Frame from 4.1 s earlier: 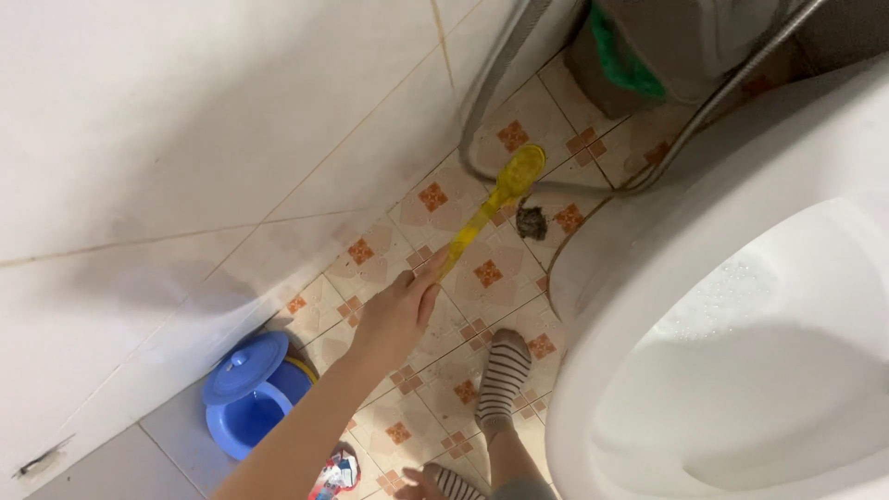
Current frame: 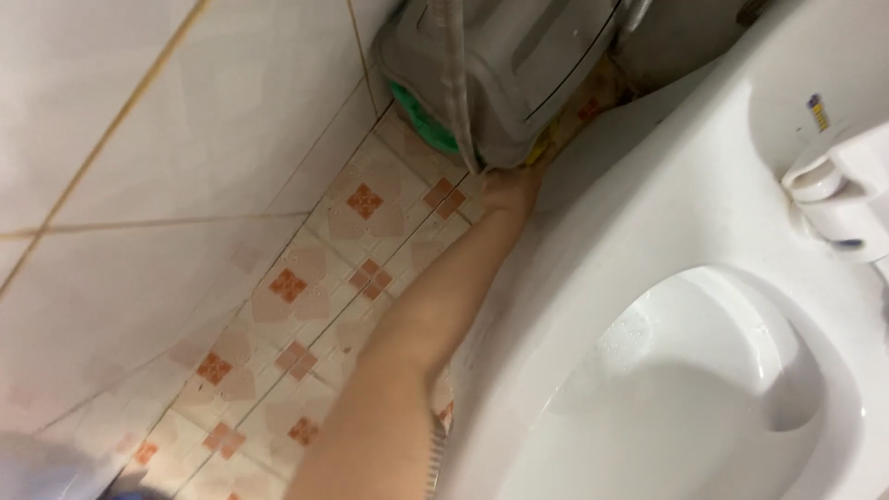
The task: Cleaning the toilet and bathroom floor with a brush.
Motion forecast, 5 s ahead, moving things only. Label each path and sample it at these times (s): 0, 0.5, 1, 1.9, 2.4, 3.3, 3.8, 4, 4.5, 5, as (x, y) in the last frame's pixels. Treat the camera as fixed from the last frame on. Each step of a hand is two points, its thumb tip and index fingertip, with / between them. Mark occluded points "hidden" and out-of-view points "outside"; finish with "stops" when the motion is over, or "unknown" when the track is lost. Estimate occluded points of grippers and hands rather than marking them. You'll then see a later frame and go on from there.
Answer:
yellow long-handled scrub brush: (536, 150) (497, 195) (457, 246) (410, 380) (399, 414) outside (259, 431) (305, 402) (356, 426) (383, 460)
blue plastic potty: (128, 493) (128, 493) (128, 493) (128, 493) (128, 493) (128, 493) outside outside outside outside
left hand: (507, 190)/(543, 163) (485, 246)/(496, 212) (424, 299)/(431, 265) (413, 456)/(410, 416) (398, 495)/(395, 472) outside outside outside outside outside

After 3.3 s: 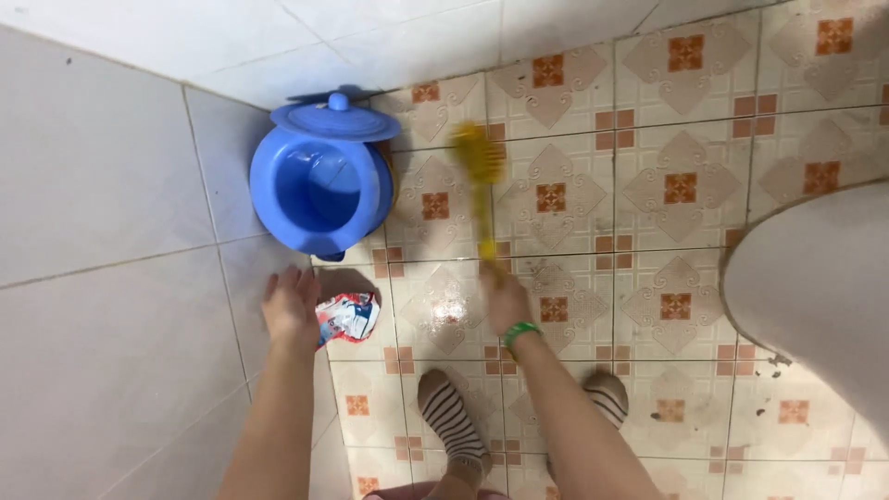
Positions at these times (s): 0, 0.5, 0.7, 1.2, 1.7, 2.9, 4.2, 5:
yellow long-handled scrub brush: (482, 211) (526, 157) (590, 166) (614, 226) (618, 273) (738, 244) (335, 156) (402, 276)
blue plastic potty: (321, 190) (335, 198) (362, 234) (363, 234) (355, 227) (558, 243) (570, 276) (570, 276)
blue round potty lid: (335, 121) (335, 121) (335, 121) (341, 141) (339, 140) (339, 140) (330, 265) (305, 342)
left hand: (291, 272)/(276, 282) (315, 251)/(302, 245) (344, 292)/(334, 284) (305, 157)/(304, 169) (384, 277)/(374, 272) (520, 299)/(522, 281) (327, 280)/(316, 270) (311, 362)/(300, 349)
right hand: (502, 265)/(504, 274) (536, 212)/(537, 245) (591, 214)/(591, 247) (606, 280)/(602, 318) (612, 329)/(609, 364) (716, 320)/(713, 324) (378, 172)/(380, 164) (442, 288)/(452, 310)

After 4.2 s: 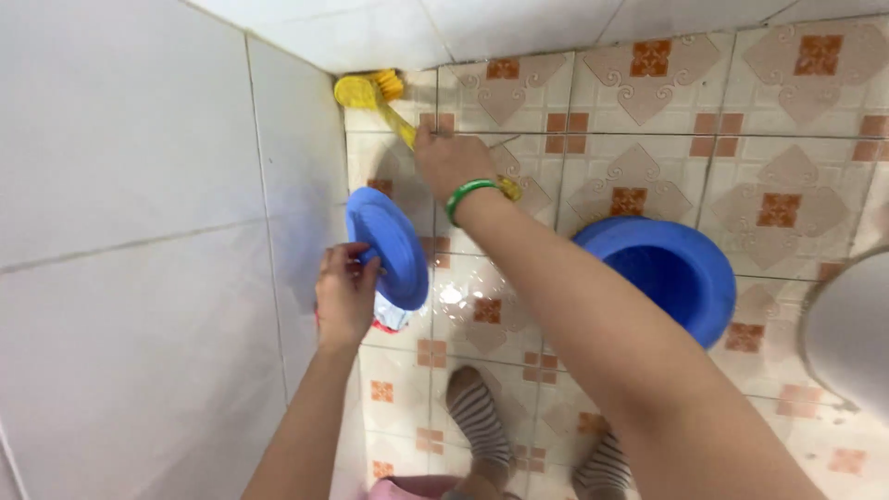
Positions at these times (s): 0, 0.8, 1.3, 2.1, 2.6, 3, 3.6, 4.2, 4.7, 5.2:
yellow long-handled scrub brush: (401, 126) (461, 270) (454, 251) (383, 252) (385, 268) (417, 241) (495, 229) (513, 360) (696, 415) (501, 302)
blue plastic potty: (658, 282) (658, 282) (658, 282) (658, 282) (658, 282) (658, 282) (658, 282) (658, 282) (718, 250) (846, 168)
blue round potty lid: (388, 249) (359, 336) (342, 388) (326, 398) (338, 394) (345, 394) (362, 383) (623, 282) outside outside
left hand: (375, 261)/(363, 248) (356, 351)/(344, 334) (346, 402)/(336, 387) (324, 409)/(313, 398) (333, 408)/(320, 394) (340, 406)/(328, 394) (351, 409)/(337, 395) (640, 322)/(645, 289) (662, 259)/(656, 249) (433, 306)/(412, 276)
right hand: (447, 150)/(447, 141) (504, 289)/(511, 314) (504, 297)/(509, 301) (392, 283)/(398, 289) (392, 307)/(400, 319) (438, 285)/(450, 296) (490, 304)/(505, 312) (539, 456)/(547, 460) outside/(721, 464) (528, 373)/(529, 329)

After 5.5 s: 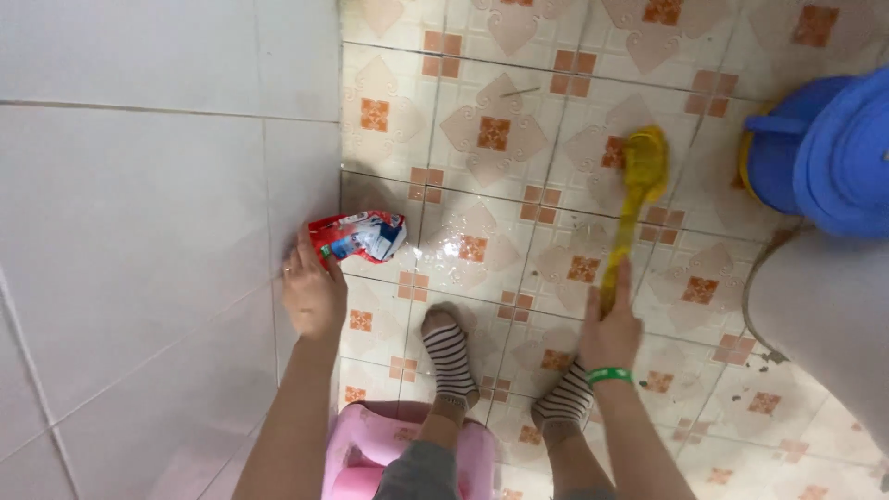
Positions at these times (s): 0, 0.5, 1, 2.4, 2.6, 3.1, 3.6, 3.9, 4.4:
yellow long-handled scrub brush: (626, 226) (616, 268) (628, 313) (381, 328) (367, 201) (374, 135) (367, 111) (372, 263) (386, 302)
red and white detergent pouch: (356, 236) (359, 235) (414, 197) hidden hidden hidden hidden hidden hidden
left hand: (330, 263)/(303, 232) (330, 237)/(312, 228) (428, 221)/(423, 235) (465, 438)/(447, 434) (394, 447)/(392, 446) (364, 432)/(370, 428) (349, 416)/(356, 405) (343, 412)/(346, 404) (391, 452)/(399, 441)
right hand: (580, 292)/(604, 258) (576, 329)/(610, 300) (597, 374)/(626, 344) (406, 365)/(409, 327) (375, 244)/(387, 225) (377, 181)/(379, 201) (374, 161)/(380, 186) (381, 303)/(385, 313) (407, 338)/(423, 332)

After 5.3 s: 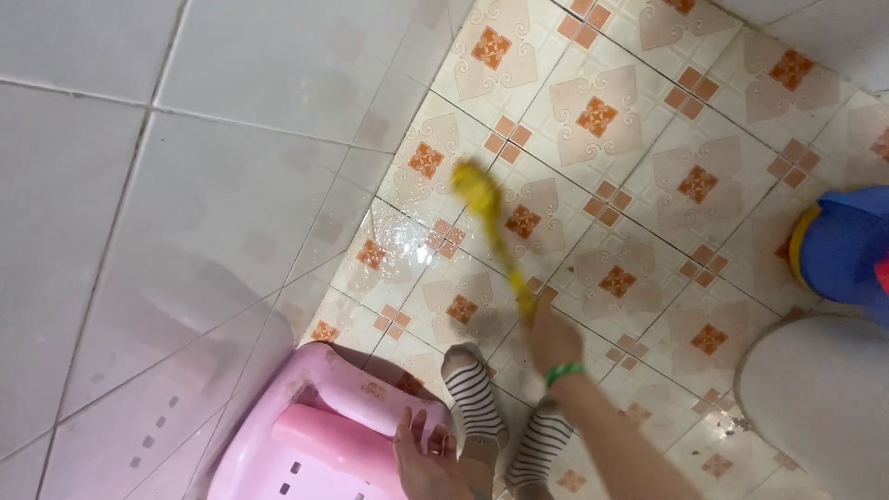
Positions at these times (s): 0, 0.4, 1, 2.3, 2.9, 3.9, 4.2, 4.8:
yellow long-handled scrub brush: (503, 250) (583, 338) (582, 364) (680, 353) (717, 290) (694, 421) (698, 430) outside
left hand: (401, 424)/(409, 415) (425, 435)/(434, 425) (454, 455)/(462, 438) (481, 494)/(489, 482) (478, 484)/(486, 471) outside/(494, 493) outside outside
right hand: (528, 311)/(543, 312) (625, 405)/(636, 402) (614, 433)/(627, 419) (677, 421)/(686, 437) (673, 361)/(682, 363) (676, 483)/(693, 490) (686, 486)/(696, 489) outside

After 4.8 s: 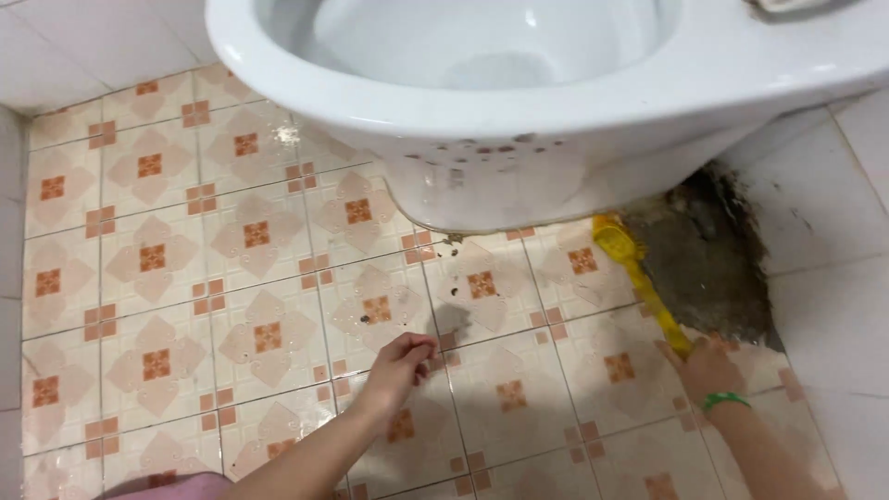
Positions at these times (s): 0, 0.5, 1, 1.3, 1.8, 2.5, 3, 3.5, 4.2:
yellow long-handled scrub brush: (647, 292) (650, 294) (602, 326) (503, 371) (603, 378) (572, 405) (739, 375) (791, 431) outside
left hand: (427, 347)/(439, 344) (476, 384)/(486, 380) (460, 377)/(461, 368) (468, 380)/(467, 370) (473, 368)/(473, 360) (507, 361)/(508, 354) (515, 356)/(515, 350) (509, 355)/(510, 350) (504, 348)/(504, 340)
right hand: (652, 342)/(686, 351) (644, 337)/(661, 360) (595, 377)/(590, 401) (536, 425)/(549, 447) (603, 431)/(602, 461) (590, 463)/(584, 480) (734, 428)/(722, 466) (790, 480)/(781, 498) outside

